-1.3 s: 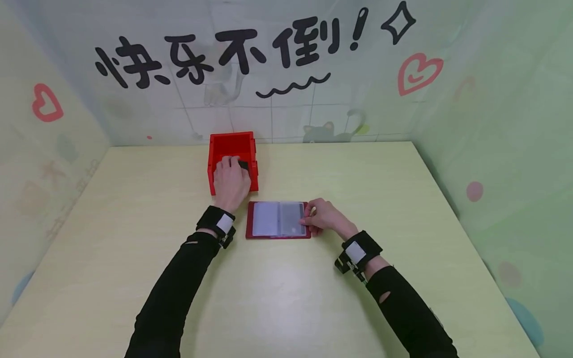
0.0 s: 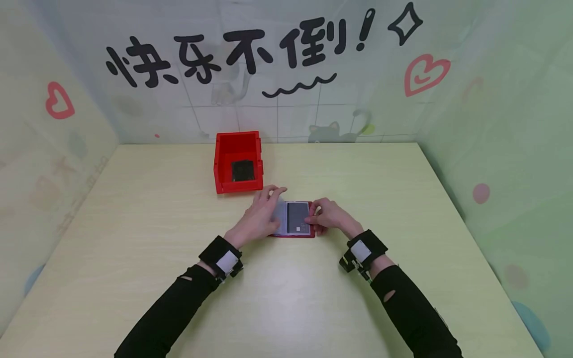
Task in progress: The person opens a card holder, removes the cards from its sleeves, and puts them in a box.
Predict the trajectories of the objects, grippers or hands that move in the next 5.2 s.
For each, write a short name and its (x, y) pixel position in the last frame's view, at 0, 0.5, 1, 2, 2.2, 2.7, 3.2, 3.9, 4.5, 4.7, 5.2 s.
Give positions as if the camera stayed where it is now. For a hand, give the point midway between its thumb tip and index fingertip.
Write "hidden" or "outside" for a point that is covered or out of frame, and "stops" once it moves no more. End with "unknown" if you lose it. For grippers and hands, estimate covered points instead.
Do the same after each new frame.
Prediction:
black card with chip: (298, 218) (298, 218) (298, 218) (298, 218) (298, 218) (298, 218) (293, 216) (286, 215) (269, 202) (257, 190) (246, 167)
left hand: (280, 206) (282, 211) (285, 214) (282, 215) (282, 217) (280, 217) (277, 214) (275, 207) (259, 193) (247, 180) (242, 166)

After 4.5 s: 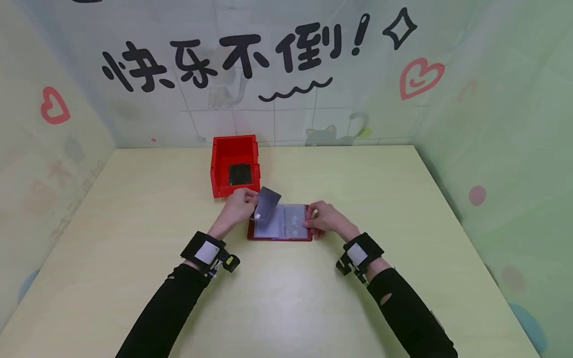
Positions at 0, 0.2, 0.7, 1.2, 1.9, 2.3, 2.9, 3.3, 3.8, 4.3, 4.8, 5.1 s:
black card with chip: (266, 205) (254, 193) (243, 171) (237, 160) (243, 170) (242, 171) stops
left hand: (256, 197) (244, 183) (239, 169) (238, 164) (242, 174) (244, 183) (257, 174) (294, 220) stops

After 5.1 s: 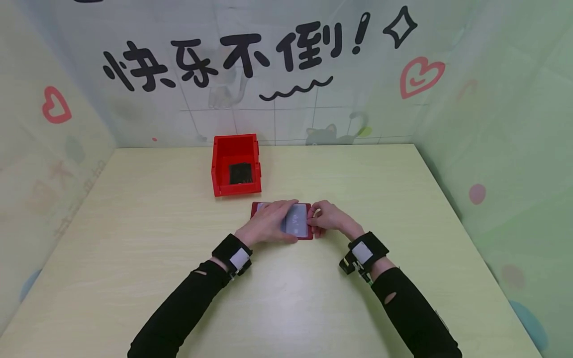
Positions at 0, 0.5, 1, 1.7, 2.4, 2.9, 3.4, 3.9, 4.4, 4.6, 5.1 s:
left hand: (293, 219) (294, 218) (293, 216) (275, 198) (265, 201) (283, 211) (286, 210) (286, 212) (288, 213) (288, 209) (286, 207)

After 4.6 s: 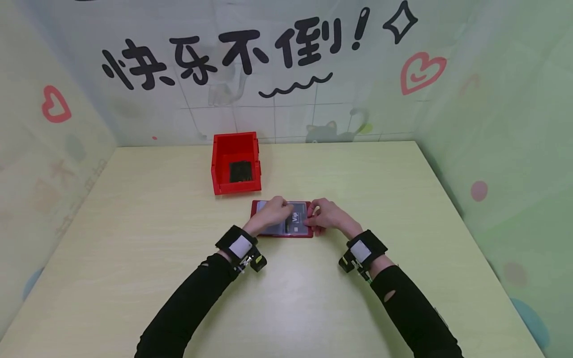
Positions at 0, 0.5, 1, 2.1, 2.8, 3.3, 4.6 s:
black VIP card: (296, 218) (296, 218) (296, 218) (297, 217) (290, 217) (262, 206) (243, 167)
left hand: (288, 207) (287, 205) (284, 203) (282, 206) (284, 206) (258, 197) (242, 173)

